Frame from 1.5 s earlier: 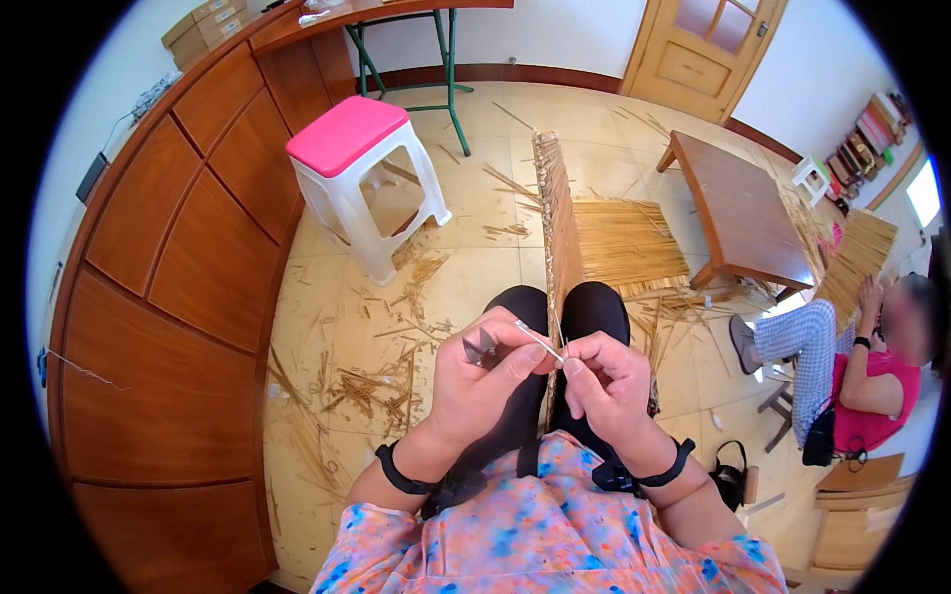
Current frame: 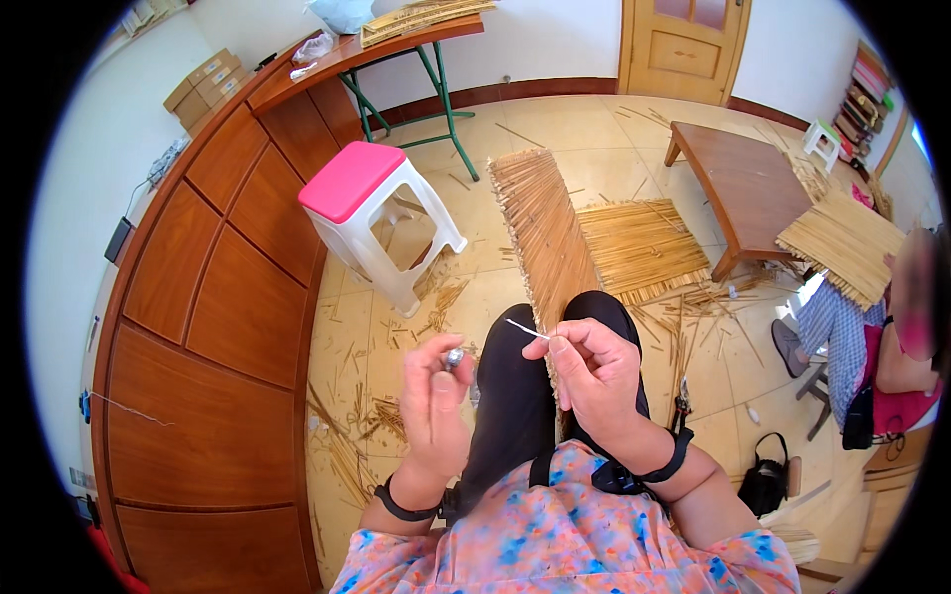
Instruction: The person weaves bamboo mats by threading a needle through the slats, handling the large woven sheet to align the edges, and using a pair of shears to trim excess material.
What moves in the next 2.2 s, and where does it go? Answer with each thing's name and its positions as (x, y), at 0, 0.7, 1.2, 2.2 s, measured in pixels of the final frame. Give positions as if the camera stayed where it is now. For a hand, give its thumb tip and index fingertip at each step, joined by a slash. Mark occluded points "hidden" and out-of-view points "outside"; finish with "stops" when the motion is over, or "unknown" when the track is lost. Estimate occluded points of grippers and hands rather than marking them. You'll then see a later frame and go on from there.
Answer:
small metal shears: (453, 361) (506, 357) (476, 364) hidden
metal needle with thread: (529, 330) (524, 344) (520, 336) (513, 348)
left hand: (441, 369)/(456, 338) (513, 368)/(498, 328) (487, 378)/(438, 334) (504, 369)/(502, 336)
right hand: (553, 342)/(542, 340) (532, 346)/(526, 338) (536, 343)/(525, 335) (522, 353)/(516, 343)

